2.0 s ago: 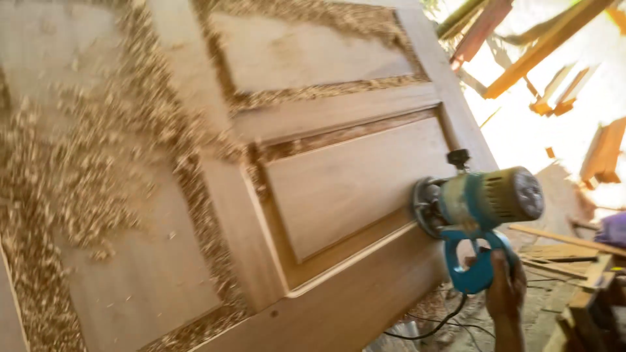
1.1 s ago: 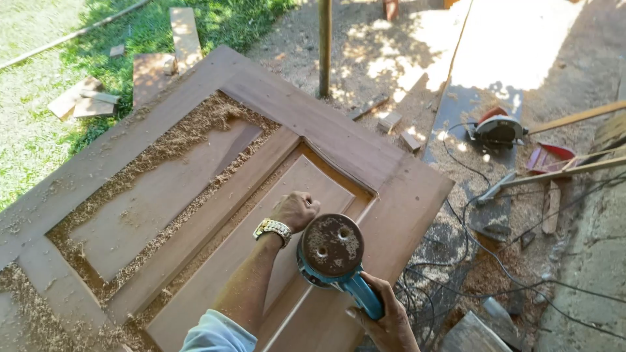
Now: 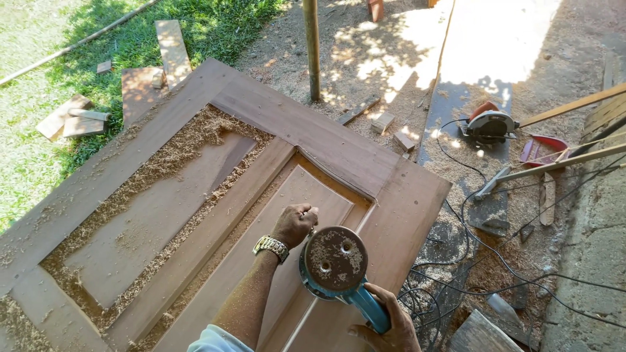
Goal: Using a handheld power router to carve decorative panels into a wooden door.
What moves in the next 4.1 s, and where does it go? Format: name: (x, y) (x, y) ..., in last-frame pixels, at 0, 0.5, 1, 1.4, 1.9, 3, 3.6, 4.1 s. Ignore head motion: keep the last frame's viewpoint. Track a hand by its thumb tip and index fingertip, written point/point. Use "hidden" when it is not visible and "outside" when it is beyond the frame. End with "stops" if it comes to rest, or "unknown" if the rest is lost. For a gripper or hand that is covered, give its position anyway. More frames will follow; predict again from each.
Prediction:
teal handheld power router: (334, 264) (336, 267) (340, 266) (341, 266) (353, 246) (347, 172) (350, 161) (351, 159)
left hand: (315, 210)/(315, 221) (313, 214)/(316, 223) (318, 213)/(311, 230) (322, 211)/(321, 220) (326, 271)/(322, 242) (326, 206)/(326, 199) (324, 204)/(325, 193) (328, 201)/(331, 193)
right hand: (351, 328)/(369, 281) (354, 330)/(372, 284) (358, 328)/(375, 284) (359, 328)/(377, 286) (369, 295)/(389, 268) (374, 205)/(378, 180) (389, 193)/(394, 173) (390, 191)/(391, 174)

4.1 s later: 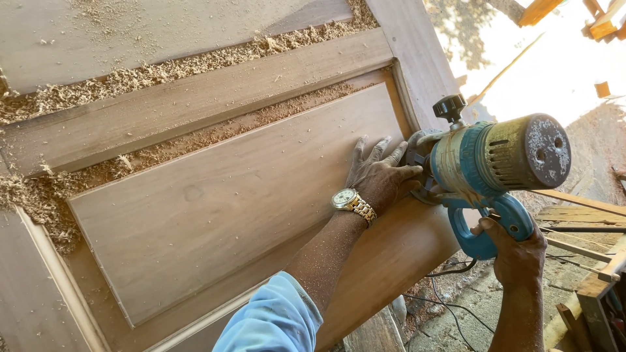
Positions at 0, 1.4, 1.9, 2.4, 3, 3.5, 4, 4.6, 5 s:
teal handheld power router: (483, 164) (484, 171) (485, 175) (486, 175) (485, 184) (476, 190) (464, 193) (443, 201) (430, 203)
left hand: (419, 183)/(421, 174) (425, 185)/(425, 176) (425, 185)/(426, 179) (427, 185)/(425, 179) (428, 190)/(426, 184) (424, 193)/(421, 189) (413, 196)/(413, 193) (393, 202)/(394, 199) (379, 204)/(382, 199)
right hand: (484, 223)/(495, 208) (485, 232)/(496, 218) (482, 235)/(494, 221) (482, 237)/(496, 222) (477, 244)/(492, 228) (468, 250)/(480, 235) (457, 252)/(467, 240) (435, 259)/(446, 248) (419, 263)/(432, 252)

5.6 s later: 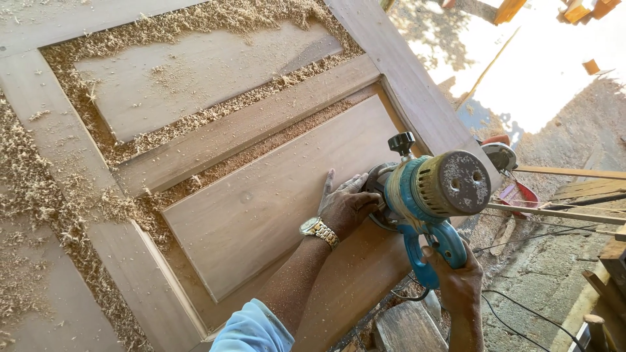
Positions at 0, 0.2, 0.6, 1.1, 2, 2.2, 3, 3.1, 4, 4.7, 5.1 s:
teal handheld power router: (424, 193) (420, 196) (413, 201) (403, 206) (386, 215) (381, 220) (355, 237) (350, 239) (322, 264) (299, 273) (285, 279)
left hand: (378, 204)/(380, 199) (374, 207)/(376, 199) (365, 212)/(368, 207) (356, 217)/(359, 208) (339, 226)/(343, 219) (333, 231)/(337, 223) (307, 250)/(311, 240) (302, 253)/(307, 243) (271, 276)/(278, 265) (248, 289)/(255, 273) (233, 299)/(240, 282)
right hand: (427, 249)/(439, 236) (422, 253)/(434, 241) (414, 261)/(429, 246) (404, 266)/(421, 250) (386, 278)/(403, 261) (379, 283)/(397, 265) (349, 306)/(369, 282) (344, 309)/(363, 285) (312, 340)/(334, 312) (296, 348)/(321, 317) outside/(308, 324)

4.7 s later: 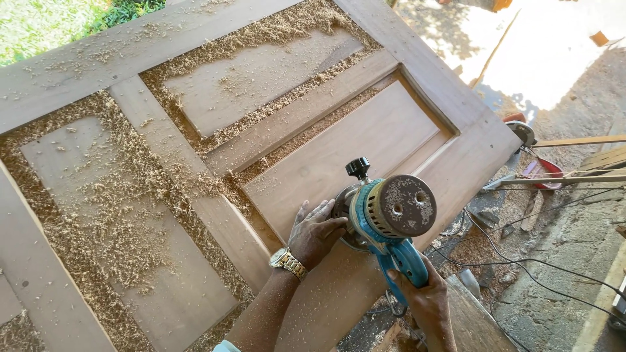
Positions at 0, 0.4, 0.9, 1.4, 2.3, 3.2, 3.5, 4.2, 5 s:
teal handheld power router: (383, 215) (373, 220) (367, 231) (358, 242) (343, 254) (334, 258) (326, 260) (322, 263) (318, 270)
left hand: (344, 232)/(346, 221) (334, 239)/(336, 227) (328, 250)/(331, 240) (318, 262)/(321, 250) (304, 277)/(306, 263) (293, 281)/(301, 268) (291, 287)/(299, 266) (287, 287)/(294, 264) (285, 292)/(289, 269)
right hand: (392, 274)/(405, 252) (382, 280)/(396, 259) (377, 292)/(392, 270) (370, 304)/(385, 281) (358, 315)/(375, 288) (349, 322)/(364, 292) (345, 324)/(358, 290) (341, 331)/(360, 287) (335, 337)/(354, 295)

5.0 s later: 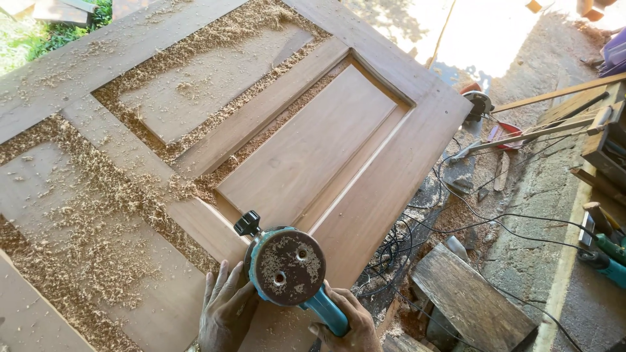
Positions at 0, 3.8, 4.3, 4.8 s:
teal handheld power router: (286, 267) (282, 229) (260, 215) (251, 207)
left hand: (257, 295)/(256, 272) (240, 269)/(233, 262) (227, 254)/(221, 249) (219, 247)/(219, 243)
right hand: (310, 328)/(325, 284) (326, 292)/(327, 263) (284, 266)/(288, 239) (273, 261)/(279, 234)

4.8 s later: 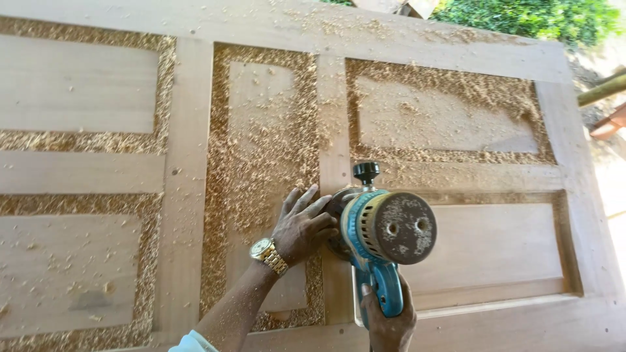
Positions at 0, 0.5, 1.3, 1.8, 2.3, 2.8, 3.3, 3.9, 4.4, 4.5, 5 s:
teal handheld power router: (383, 228) (381, 211) (373, 197) (368, 200) (362, 199) (369, 202) (379, 202) (394, 201) (408, 201) (410, 203) (425, 206)
left hand: (331, 234)/(332, 230) (339, 218)/(340, 209) (330, 206)/(336, 191) (326, 210)/(332, 194) (323, 213)/(324, 201) (330, 217)/(332, 205) (341, 216)/(341, 206) (356, 217)/(356, 203) (367, 217)/(368, 205) (369, 218)/(371, 205) (381, 221)/(386, 209)
right hand: (366, 288)/(385, 270) (370, 271)/(392, 251) (363, 254)/(387, 233) (363, 254)/(387, 235) (370, 253)/(394, 235) (378, 253)/(398, 235) (387, 254)/(409, 236) (404, 254)/(424, 234) (421, 252)/(440, 233) (425, 253)/(442, 234) (440, 257)/(458, 239)

